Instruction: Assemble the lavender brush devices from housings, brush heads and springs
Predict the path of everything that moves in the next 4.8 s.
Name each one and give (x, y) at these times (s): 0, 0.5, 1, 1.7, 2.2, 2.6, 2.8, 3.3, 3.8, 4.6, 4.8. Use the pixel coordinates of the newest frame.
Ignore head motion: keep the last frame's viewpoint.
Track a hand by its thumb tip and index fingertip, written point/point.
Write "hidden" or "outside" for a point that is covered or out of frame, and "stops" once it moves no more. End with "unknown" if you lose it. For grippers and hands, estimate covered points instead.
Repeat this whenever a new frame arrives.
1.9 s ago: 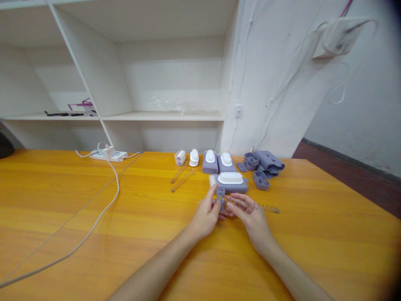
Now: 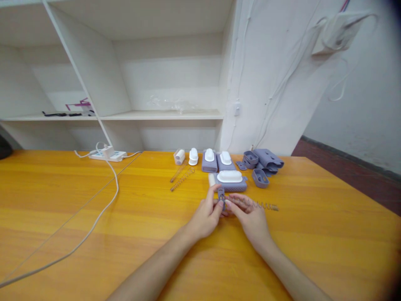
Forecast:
long metal coil spring: (251, 203) (251, 203) (250, 201) (246, 203) (246, 203) (246, 203) (246, 204) (244, 201) (243, 203) stops

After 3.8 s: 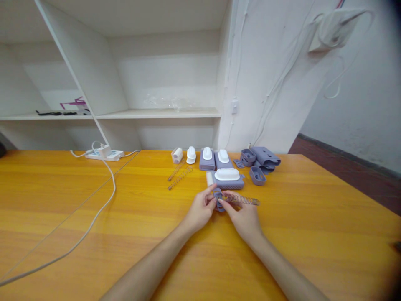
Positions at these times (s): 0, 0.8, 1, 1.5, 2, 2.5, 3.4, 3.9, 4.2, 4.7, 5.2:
left hand: (223, 198)/(219, 184) (223, 200)/(220, 183) (223, 199)/(219, 183) (223, 199)/(220, 185) (222, 201)/(220, 185) (220, 201)/(219, 185) (221, 201)/(220, 185) (221, 201)/(219, 186) (221, 203)/(220, 187) (222, 201)/(219, 188) (222, 203)/(220, 192)

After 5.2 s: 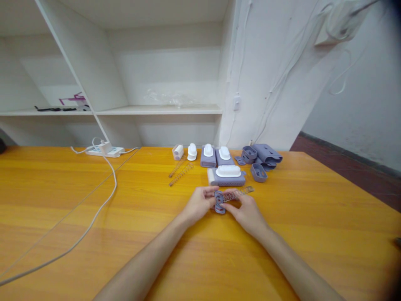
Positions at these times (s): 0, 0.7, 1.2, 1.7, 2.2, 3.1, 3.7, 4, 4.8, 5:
long metal coil spring: (237, 194) (236, 193) (236, 200) (235, 200) (241, 197) (245, 190) (247, 193) stops
left hand: (224, 200)/(221, 188) (225, 197)/(220, 186) (224, 200)/(222, 191) (223, 198)/(220, 188) (225, 200)/(222, 186) (229, 212)/(224, 183) (227, 210)/(228, 183) (227, 209)/(223, 180) (228, 203)/(221, 183) (226, 198)/(221, 184)
right hand: (223, 202)/(222, 194) (224, 203)/(222, 192) (223, 203)/(221, 196) (223, 202)/(220, 195) (225, 201)/(224, 193) (229, 196)/(228, 189) stops

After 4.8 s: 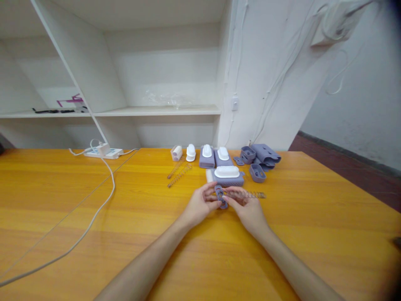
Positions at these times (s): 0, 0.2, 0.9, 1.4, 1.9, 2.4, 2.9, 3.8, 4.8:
long metal coil spring: (244, 195) (244, 196) (244, 196) (243, 196) (243, 197) (243, 196) (232, 196) (236, 201) (233, 198)
left hand: (226, 204)/(220, 184) (224, 199)/(220, 185) (224, 198)/(220, 184) (224, 198)/(220, 184) (224, 198)/(220, 184) (223, 198)/(220, 184) (224, 198)/(219, 185) (224, 203)/(223, 192) (222, 204)/(220, 188)
right hand: (225, 197)/(226, 191) (225, 198)/(226, 191) (225, 198)/(225, 191) (224, 198)/(225, 191) (224, 198)/(225, 191) (224, 198)/(224, 191) (222, 203)/(221, 193) (223, 203)/(220, 196) (223, 205)/(219, 197)

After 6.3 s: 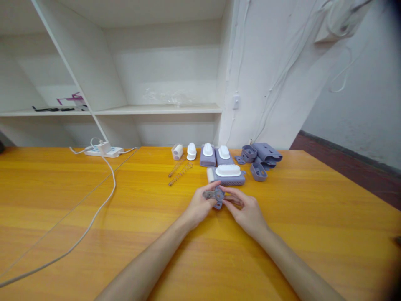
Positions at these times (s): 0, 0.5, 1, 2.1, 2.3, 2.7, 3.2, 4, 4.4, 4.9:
small lavender plastic plate: (218, 198) (221, 198) (217, 202) (218, 202) (217, 202) (217, 203) (217, 204) (218, 199) (214, 190) (213, 186)
long metal coil spring: (212, 195) (223, 207) (209, 199) (212, 186) (215, 186) (219, 190) (218, 185) (219, 194) (239, 196) (240, 199)
left hand: (223, 201)/(222, 181) (225, 204)/(226, 185) (222, 200)/(223, 187) (217, 208)/(225, 193) (216, 209)/(223, 191) (219, 209)/(224, 189) (217, 210)/(225, 194) (220, 208)/(225, 190) (223, 198)/(222, 181) (217, 195)/(218, 179)
right hand: (225, 201)/(221, 189) (226, 200)/(222, 185) (222, 201)/(218, 191) (221, 203)/(218, 196) (221, 203)/(219, 197) (220, 203)/(219, 199) (222, 205)/(217, 193) (221, 205)/(217, 191) (226, 198)/(225, 191) (227, 197)/(226, 192)

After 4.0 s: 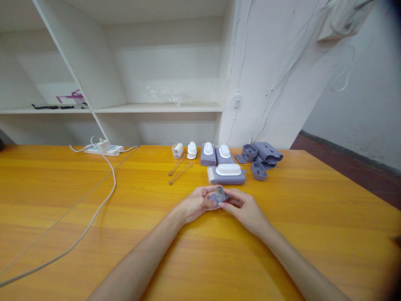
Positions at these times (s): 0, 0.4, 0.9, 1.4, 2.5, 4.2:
small lavender plastic plate: (218, 198) (215, 188) (213, 185) (216, 192) (221, 192) (222, 190)
long metal coil spring: (220, 193) (239, 195) (241, 198) (244, 194) (222, 189) (221, 190)
left hand: (220, 207)/(225, 189) (223, 197)/(222, 180) (217, 194)/(219, 178) (215, 186)/(217, 180) (219, 194)/(210, 185) (218, 191)/(217, 185)
right hand: (222, 204)/(218, 190) (227, 197)/(225, 189) (227, 196)/(227, 191) (234, 194)/(232, 190) (223, 199)/(223, 188) (226, 194)/(225, 186)

